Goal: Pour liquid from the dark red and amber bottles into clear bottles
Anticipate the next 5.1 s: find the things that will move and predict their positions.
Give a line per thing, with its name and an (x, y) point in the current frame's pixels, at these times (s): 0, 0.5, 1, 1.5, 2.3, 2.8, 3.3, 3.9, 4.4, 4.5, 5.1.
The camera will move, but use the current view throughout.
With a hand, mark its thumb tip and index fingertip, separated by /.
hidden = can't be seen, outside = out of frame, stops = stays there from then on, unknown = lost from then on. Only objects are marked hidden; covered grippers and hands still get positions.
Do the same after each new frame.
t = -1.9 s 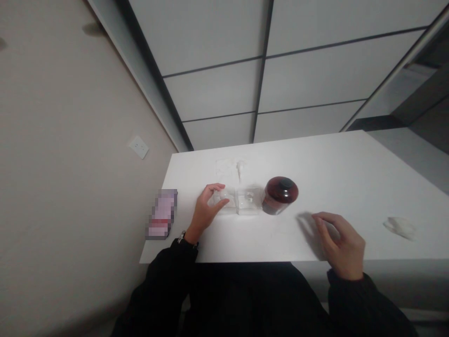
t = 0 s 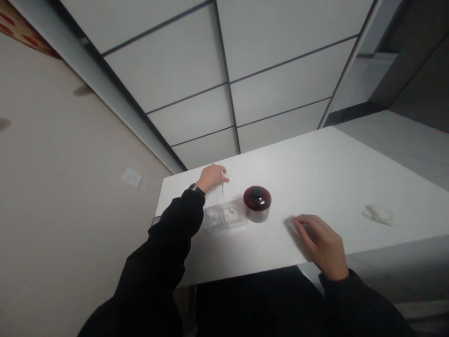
white pump dispenser: (224, 181) (222, 195) (230, 205) (232, 208) stops
left hand: (229, 179)/(226, 174) (226, 201)/(220, 189) (234, 211)/(233, 202) (233, 214)/(240, 193) (237, 214)/(239, 185) (234, 211)/(240, 181) (242, 217)/(242, 184) (238, 208)/(244, 189) (220, 228)/(216, 205) (221, 227)/(218, 208) (220, 229)/(211, 210)
right hand: (296, 223)/(294, 223) (292, 225)/(292, 224) (293, 224)/(292, 224) (293, 224)/(292, 224) (257, 239)/(250, 224) (244, 233)/(238, 215) (246, 230)/(239, 214) (246, 230)/(239, 214) (230, 242)/(222, 219) stops

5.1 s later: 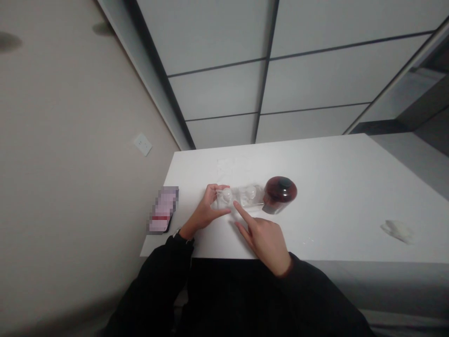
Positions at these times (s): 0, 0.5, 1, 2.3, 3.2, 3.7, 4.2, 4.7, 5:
white pump dispenser: (224, 196) (224, 193) (221, 155) (226, 168) stops
white pump dispenser: (251, 193) (251, 193) (251, 193) (248, 190) (247, 190) (248, 178) (236, 156) (240, 168) (241, 167)
left hand: (232, 210)/(224, 190) (231, 204)/(226, 183) (224, 155)/(221, 147) (251, 206)/(254, 180) (250, 208)/(250, 170) (250, 182)/(253, 170) (243, 157)/(243, 151) (247, 162)/(252, 154) (286, 190)/(298, 185)
right hand: (238, 222)/(235, 202) (237, 224)/(234, 202) (236, 224)/(234, 202) (253, 219)/(253, 200) (254, 219)/(252, 200) (253, 219)/(252, 200) (255, 220)/(249, 201) (285, 201)/(298, 178) (269, 205)/(277, 181)

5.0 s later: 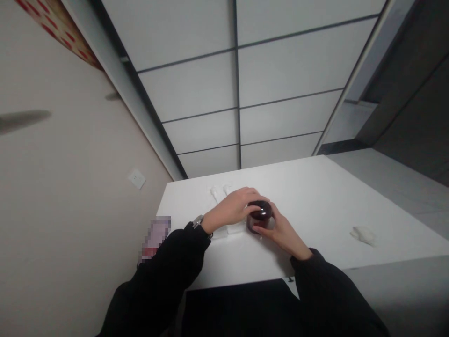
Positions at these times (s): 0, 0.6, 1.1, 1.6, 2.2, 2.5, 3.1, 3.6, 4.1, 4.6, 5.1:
dark red amber bottle: (260, 216) (263, 215) (282, 220) (289, 241) (298, 214) (315, 222) (305, 228) (281, 239) (273, 240) stops
small black bottle cap: (261, 205) (265, 201) (258, 188) (264, 196) stops
clear square bottle: (220, 233) (220, 233) (220, 233) (220, 233) (220, 233) (220, 233) (217, 246) (243, 254) stops
left hand: (261, 209)/(270, 204) (264, 208)/(276, 194) (260, 197)/(263, 191) (259, 198)/(269, 199) (262, 201)/(270, 196) (245, 203)/(243, 182) (221, 256)/(213, 228) (246, 270)/(235, 238) (249, 275)/(236, 242) stops
right hand: (254, 225)/(258, 202) (257, 226)/(262, 201) (275, 231)/(283, 206) (279, 252)/(287, 225) (289, 221)/(302, 201) (301, 230)/(323, 209) (288, 241)/(308, 211) (277, 250)/(277, 221) (272, 249)/(269, 221) (274, 247)/(263, 225) (278, 245)/(259, 227)

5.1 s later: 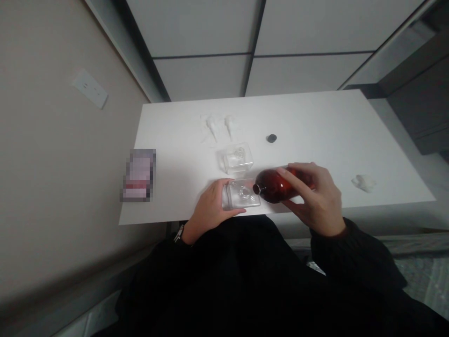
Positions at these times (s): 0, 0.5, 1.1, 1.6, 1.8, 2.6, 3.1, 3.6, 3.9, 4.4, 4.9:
dark red amber bottle: (282, 184) (282, 182) (284, 180) (285, 180) (285, 179) (287, 178) stops
right hand: (283, 187)/(277, 168) (283, 185)/(275, 168) (285, 184)/(273, 170) (286, 184)/(273, 169) (287, 184)/(273, 170) (288, 182)/(276, 168) (290, 181)/(279, 167) stops

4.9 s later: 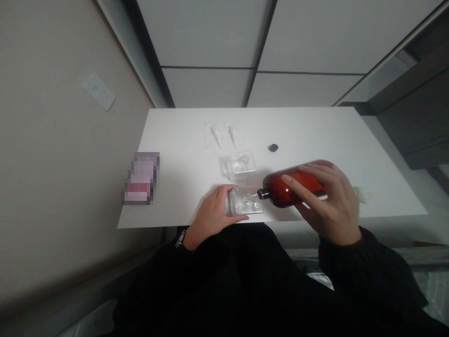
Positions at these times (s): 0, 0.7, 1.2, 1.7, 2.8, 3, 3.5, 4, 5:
dark red amber bottle: (295, 183) (296, 183) (296, 183) (297, 182) (296, 183) (294, 185) (317, 196) (361, 210) (306, 187)
clear square bottle: (245, 200) (245, 200) (245, 200) (245, 200) (246, 200) (245, 200) (225, 195) (213, 171) hidden
clear square bottle: (239, 165) (239, 165) (239, 165) (239, 165) (239, 165) (239, 165) (239, 165) (239, 165) (248, 185)
left hand: (246, 217)/(237, 190) (246, 217)/(237, 189) (246, 217)/(236, 190) (247, 217)/(236, 190) (247, 217)/(237, 189) (247, 217)/(237, 189) (227, 208)/(216, 184) (217, 182)/(209, 160) (242, 198)/(247, 165)
right hand: (296, 188)/(286, 176) (300, 187)/(283, 176) (299, 187)/(284, 177) (299, 187)/(284, 177) (298, 187)/(285, 175) (293, 190)/(285, 173) (309, 200)/(345, 176) (344, 211)/(419, 192) (304, 192)/(317, 169)

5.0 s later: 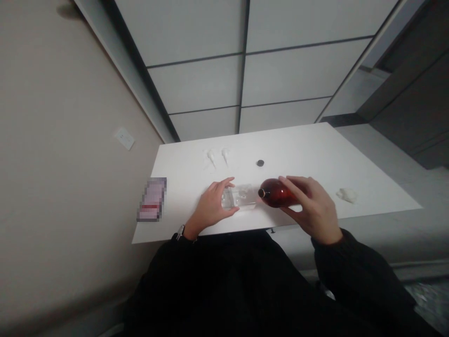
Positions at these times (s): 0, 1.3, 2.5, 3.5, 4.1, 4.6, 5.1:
dark red amber bottle: (280, 192) (272, 181) (273, 180) (273, 178) (275, 177) stops
right hand: (284, 197)/(280, 176) (277, 185)/(258, 172) (278, 185)/(257, 172) (280, 183)/(257, 171) (281, 182)/(258, 170) (283, 179)/(259, 170) (283, 179)/(258, 169)

